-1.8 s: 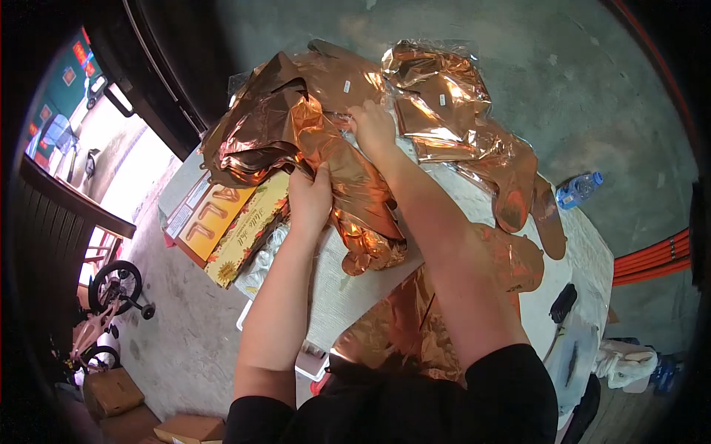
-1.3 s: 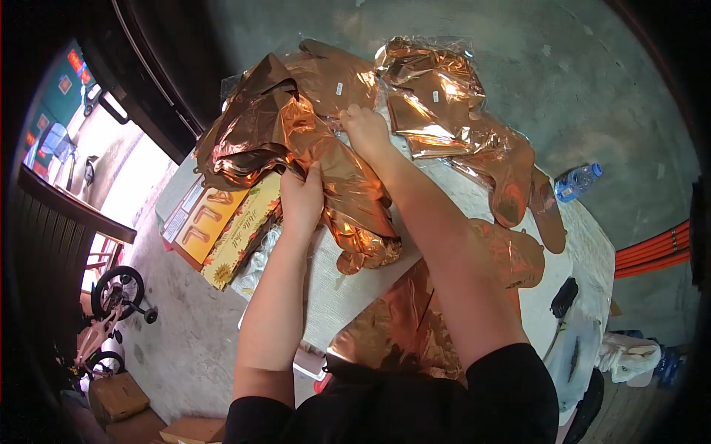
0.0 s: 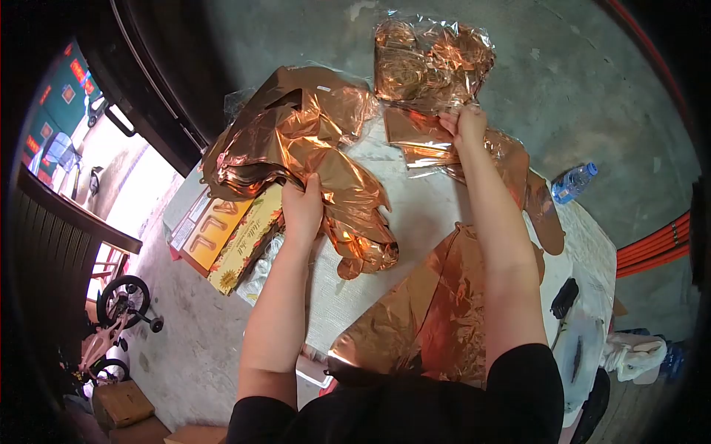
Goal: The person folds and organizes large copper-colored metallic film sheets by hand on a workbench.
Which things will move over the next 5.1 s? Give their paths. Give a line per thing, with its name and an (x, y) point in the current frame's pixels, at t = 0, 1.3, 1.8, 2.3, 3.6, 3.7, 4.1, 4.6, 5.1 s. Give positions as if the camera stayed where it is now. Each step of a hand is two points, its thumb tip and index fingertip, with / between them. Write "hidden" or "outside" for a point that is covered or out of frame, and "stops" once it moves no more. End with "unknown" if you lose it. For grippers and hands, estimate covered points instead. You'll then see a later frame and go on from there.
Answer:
stack of copper foil balloon sheets: (298, 161) (296, 161) (302, 166) (304, 168) (314, 165) (314, 166) (312, 165) (307, 163) (305, 159)
clear labeled bag of folded copper foil: (424, 121) (382, 102) (431, 163) (431, 164) (612, 264) (602, 263) (588, 246) (583, 257) (583, 257)
right hand: (460, 109)/(458, 107) (435, 86)/(431, 76) (492, 209)/(489, 203) (490, 180)/(503, 162) (628, 271)/(632, 270) (616, 266)/(619, 265) (609, 266)/(606, 261) (496, 148)/(506, 134) (464, 97)/(470, 92)

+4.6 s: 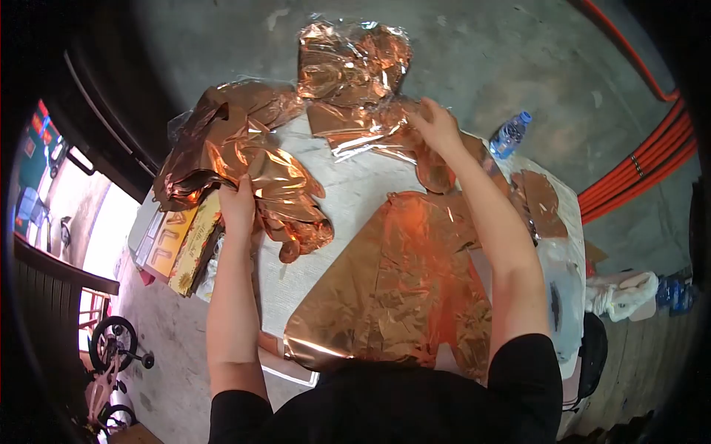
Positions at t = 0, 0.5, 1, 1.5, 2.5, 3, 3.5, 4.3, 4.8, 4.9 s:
stack of copper foil balloon sheets: (239, 166) (236, 163) (238, 164) (239, 166) (233, 167) (235, 169) (235, 175) (229, 177) (206, 146) (198, 127)
clear bag of crumpled copper foil: (353, 63) (352, 61) (359, 67) (353, 94) (324, 88) (234, 108) (239, 128) (276, 111) stops
left hand: (247, 175)/(246, 171) (245, 174)/(249, 178) (245, 175)/(244, 173) (247, 175)/(246, 173) (247, 175)/(243, 174) (248, 176)/(248, 173) (246, 179)/(247, 169) (235, 173)/(232, 164) (188, 89)/(189, 85) (207, 62)/(205, 60)
right hand: (411, 114)/(421, 101) (380, 78)/(387, 72) (392, 81)/(392, 74) (412, 101)/(425, 97) (359, 79)/(357, 65) (244, 132)/(238, 128) (276, 156)/(260, 139) (296, 174)/(290, 138) (324, 214)/(324, 185) (324, 214)/(325, 184)

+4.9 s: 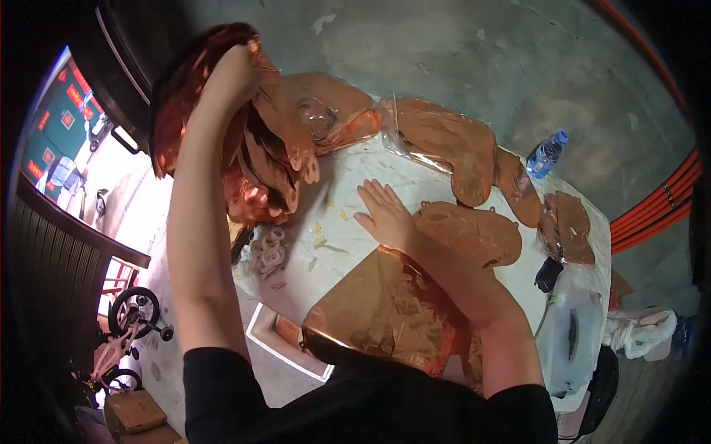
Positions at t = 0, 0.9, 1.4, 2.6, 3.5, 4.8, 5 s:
stack of copper foil balloon sheets: (244, 122) (321, 121) (322, 128) (321, 135) (318, 118) (318, 126) (318, 126)
left hand: (255, 64)/(253, 62) (332, 120)/(332, 101) (346, 133)/(345, 103) (286, 134)/(275, 139) (282, 88)/(286, 69) (388, 324)/(404, 291) (396, 332)/(409, 295)
right hand: (358, 216)/(362, 187) (368, 209)/(377, 197) (361, 189)/(366, 164) (362, 191)/(366, 166) (363, 196)/(367, 172) (537, 250)/(544, 211) (545, 262)/(557, 222)

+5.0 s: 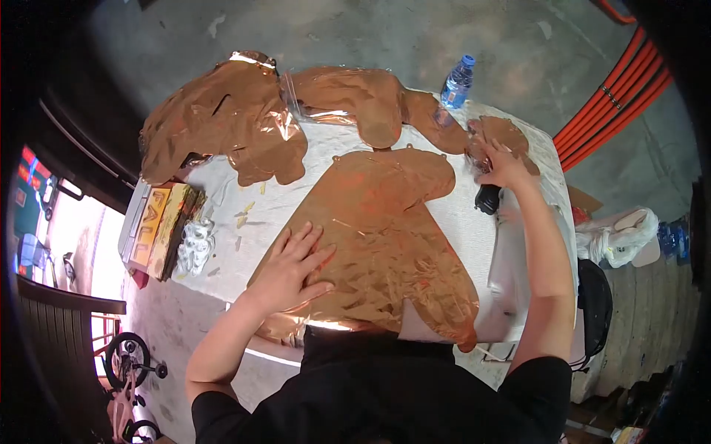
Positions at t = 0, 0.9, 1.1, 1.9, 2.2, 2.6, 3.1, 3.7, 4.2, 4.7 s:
clear labeled bag of folded copper foil: (500, 144) (526, 102) (432, 134) (356, 203) (356, 207) (355, 202) (353, 206) (365, 214) (381, 177) (358, 213)
left hand: (329, 287)/(331, 246) (318, 275)/(316, 241) (284, 268)/(278, 243) (261, 265)/(256, 251) (260, 266)/(256, 252) (260, 266)/(257, 252) (259, 266)/(255, 252) (261, 272)/(257, 243) (330, 173)/(354, 179) (338, 175)/(372, 171)
right hand: (482, 184)/(484, 142) (583, 99)/(580, 85) (520, 123)/(514, 114) (414, 185)/(409, 174) (414, 188)/(412, 180) (412, 189)/(407, 177) (414, 189)/(407, 179) (416, 191)/(410, 178) (430, 244)/(421, 233) (392, 230)/(387, 195)

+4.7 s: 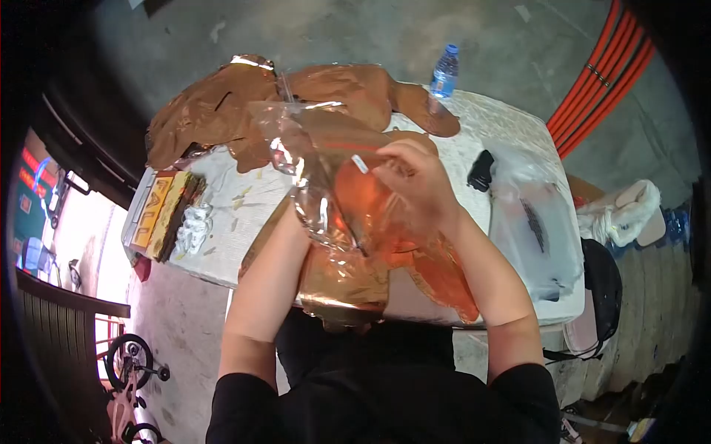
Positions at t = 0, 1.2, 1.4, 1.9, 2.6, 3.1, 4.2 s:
clear labeled bag of folded copper foil: (344, 183) (387, 198) (400, 198) (401, 187) (499, 132) (420, 149) (345, 196)
left hand: (324, 147)/(357, 145) (357, 160)/(361, 171) (372, 172)/(370, 186) (368, 171)/(375, 181) (307, 118)/(319, 118) (417, 221)/(409, 162) (293, 192)/(301, 187)
right hand: (375, 192)/(371, 162) (393, 153)/(383, 146) (396, 162)/(395, 159) (409, 145)/(407, 147) (525, 143)/(507, 124) (443, 106)/(427, 105) (366, 193)/(372, 173)

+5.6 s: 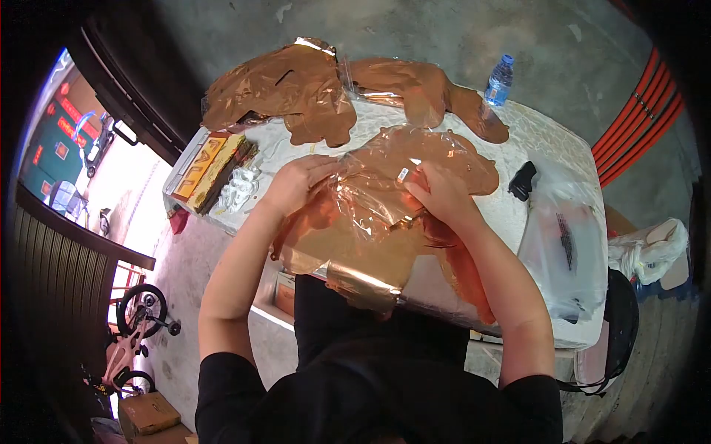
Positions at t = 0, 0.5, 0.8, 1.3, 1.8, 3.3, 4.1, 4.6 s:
clear labeled bag of folded copper foil: (391, 180) (387, 178) (398, 172) (400, 164) (398, 172) (415, 175) (403, 185) (427, 200)
left hand: (327, 181)/(338, 166) (330, 161)/(334, 165) (351, 152)/(346, 145) (365, 143)/(353, 157) (364, 120)/(360, 138) (364, 171)/(360, 156) (374, 151)/(357, 125) (400, 191)/(401, 165)
right hand: (411, 183)/(424, 179) (410, 182)/(416, 171) (369, 172)/(374, 168) (412, 133)/(411, 131) (407, 139)/(409, 141) (398, 123)/(399, 114) (393, 130)/(396, 130) (394, 160)/(397, 154)

